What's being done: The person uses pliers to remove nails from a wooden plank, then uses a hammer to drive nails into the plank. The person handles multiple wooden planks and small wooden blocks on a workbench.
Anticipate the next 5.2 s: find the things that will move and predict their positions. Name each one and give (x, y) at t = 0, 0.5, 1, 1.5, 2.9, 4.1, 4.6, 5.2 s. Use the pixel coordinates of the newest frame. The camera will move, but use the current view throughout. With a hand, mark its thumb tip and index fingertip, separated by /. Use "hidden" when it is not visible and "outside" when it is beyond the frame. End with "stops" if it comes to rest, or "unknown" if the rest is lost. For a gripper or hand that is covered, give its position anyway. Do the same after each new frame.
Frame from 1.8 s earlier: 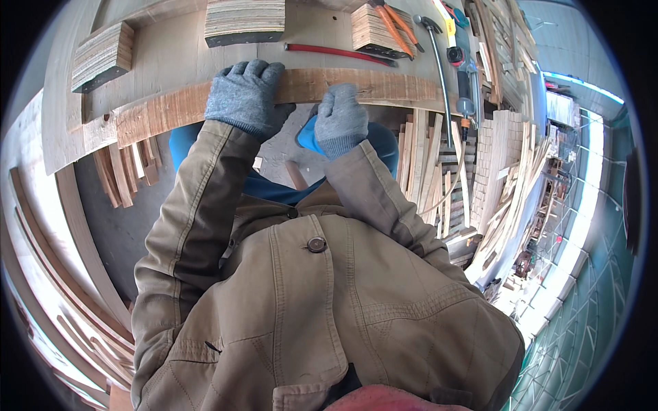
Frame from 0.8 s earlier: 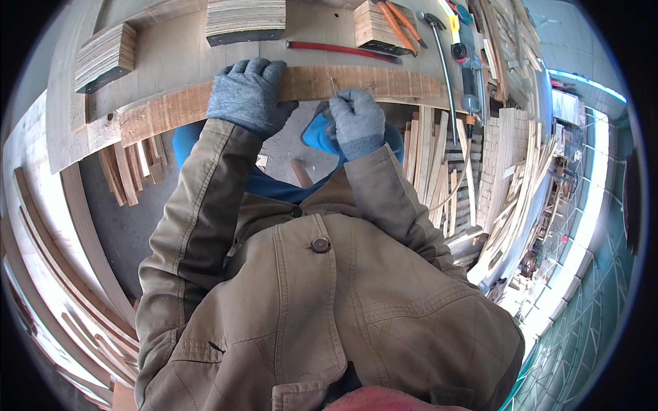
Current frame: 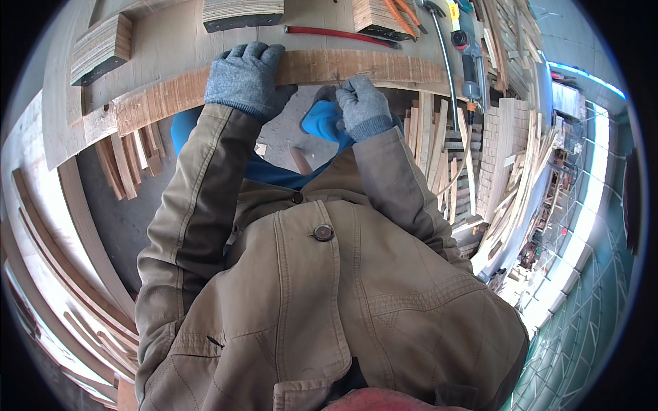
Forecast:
thin metal nail: (338, 79) (339, 73) (335, 72) (334, 74) hidden (331, 63) stops
right hand: (340, 91)/(344, 91) (337, 85)/(338, 84) (337, 85)/(341, 82) (335, 82)/(339, 82) (321, 88)/(330, 82) (330, 77)/(334, 72) (336, 75)/(336, 72) (338, 74)/(340, 70)

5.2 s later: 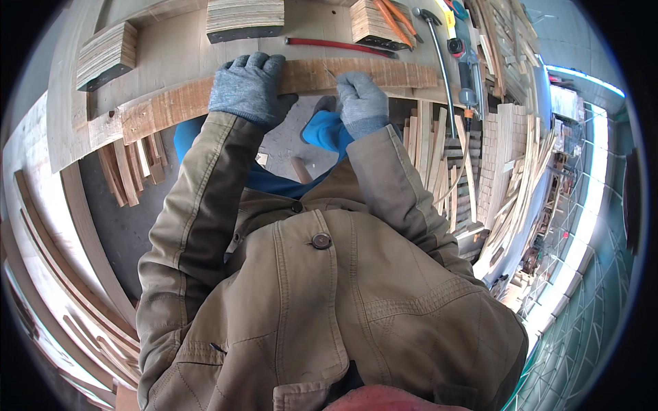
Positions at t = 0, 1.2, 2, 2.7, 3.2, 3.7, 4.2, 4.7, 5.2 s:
right hand: (338, 85)/(339, 80) (341, 79)/(342, 74) (334, 81)/(337, 75) (329, 80)/(329, 78) (372, 73)/(374, 67) (427, 46)/(429, 42) (424, 43)/(434, 40) (380, 31)/(401, 4) (387, 30)/(396, 19)

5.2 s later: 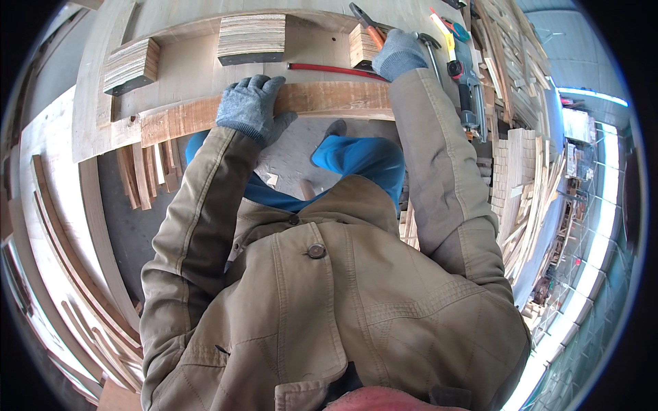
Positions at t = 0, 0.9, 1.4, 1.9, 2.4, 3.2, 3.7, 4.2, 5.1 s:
long brown wooden plank: (289, 99) (298, 103) (299, 103) (299, 102) (300, 102) (300, 101) (302, 99) (302, 104) (301, 105)
orange-handled pliers: (372, 30) (389, 164) (352, 167) (336, 158) (328, 155) (326, 153) (327, 153) (325, 151) (330, 151)
left hand: (289, 114)/(280, 80) (279, 105)/(275, 95) (285, 106)/(276, 96) (288, 104)/(280, 93) (290, 104)/(282, 92) (291, 104)/(283, 92) (289, 105)/(281, 95) (289, 107)/(282, 97) (289, 110)/(281, 100)
right hand: (384, 55)/(393, 43) (362, 185)/(362, 167) (333, 191)/(336, 184) (318, 177)/(317, 173) (311, 177)/(312, 172) (308, 173)/(308, 173) (307, 172)/(307, 176) (304, 171)/(305, 175) (309, 173)/(314, 179)

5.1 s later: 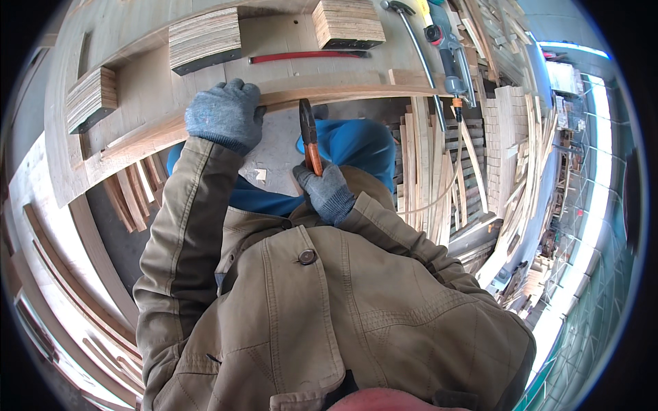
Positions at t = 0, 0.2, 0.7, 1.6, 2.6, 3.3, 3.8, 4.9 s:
orange-handled pliers: (311, 144) (311, 145) (322, 143) (325, 129) (309, 139) (313, 138) (327, 119) (326, 139)
right hand: (293, 169)/(300, 173) (296, 169)/(304, 169) (316, 166)/(321, 159) (324, 154)/(332, 147) (294, 165)/(297, 165) (306, 163)/(310, 154) (336, 127)/(341, 119) (326, 166)/(327, 161)

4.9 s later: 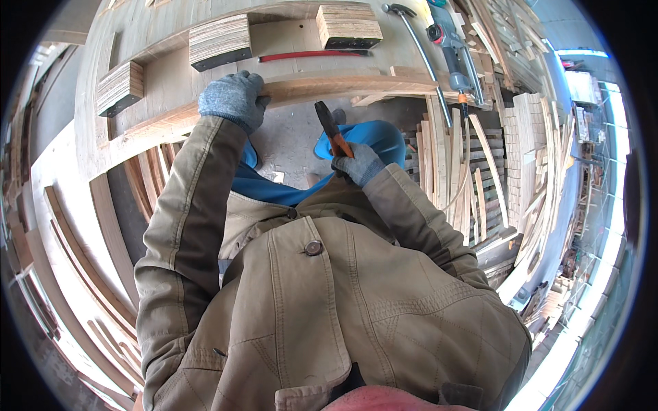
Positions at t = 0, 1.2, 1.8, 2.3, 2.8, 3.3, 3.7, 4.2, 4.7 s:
long brown wooden plank: (280, 91) (274, 94) (284, 90) (276, 88) (274, 91) (275, 89) (253, 94) (259, 91) (105, 107)
orange-handled pliers: (334, 136) (331, 138) (339, 137) (346, 138) (368, 136) (382, 142) (373, 138) (366, 137) (355, 136)
left hand: (266, 97)/(254, 89) (264, 97)/(254, 90) (260, 99)/(248, 89) (257, 99)/(246, 88) (262, 100)/(251, 89) (239, 103)/(241, 76) (181, 115)/(173, 90) (183, 121)/(175, 112) (131, 207)/(122, 208)
right hand: (334, 161)/(335, 158) (329, 164)/(329, 165) (333, 160)/(331, 161) (339, 165)/(336, 161) (357, 160)/(353, 155) (369, 166)/(367, 157) (363, 160)/(360, 153) (360, 157)/(359, 152) (351, 156)/(350, 153)

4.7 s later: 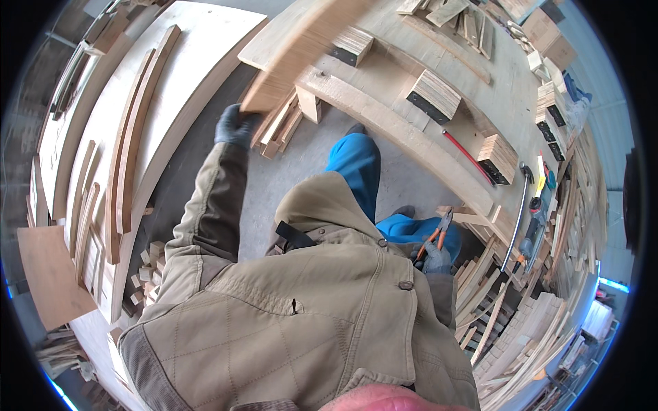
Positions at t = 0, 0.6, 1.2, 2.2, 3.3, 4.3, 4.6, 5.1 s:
long brown wooden plank: (314, 36) (219, 142) (254, 117) (285, 111) hidden hidden hidden hidden
orange-handled pliers: (440, 230) (435, 228) (433, 229) (432, 224) (460, 238) (512, 199) (510, 198) (507, 197)
left hand: (259, 116)/(250, 108) (221, 197)/(221, 199) (240, 171)/(238, 171) (270, 213)/(265, 206) (361, 110)/(365, 99) (384, 106)/(383, 100) stops
right hand: (427, 241)/(426, 239) (424, 239)/(422, 237) (421, 241)/(421, 240) (421, 236)/(419, 235) (444, 248)/(445, 240) (499, 211)/(514, 212) (500, 211)/(514, 214) (496, 213)/(509, 216)

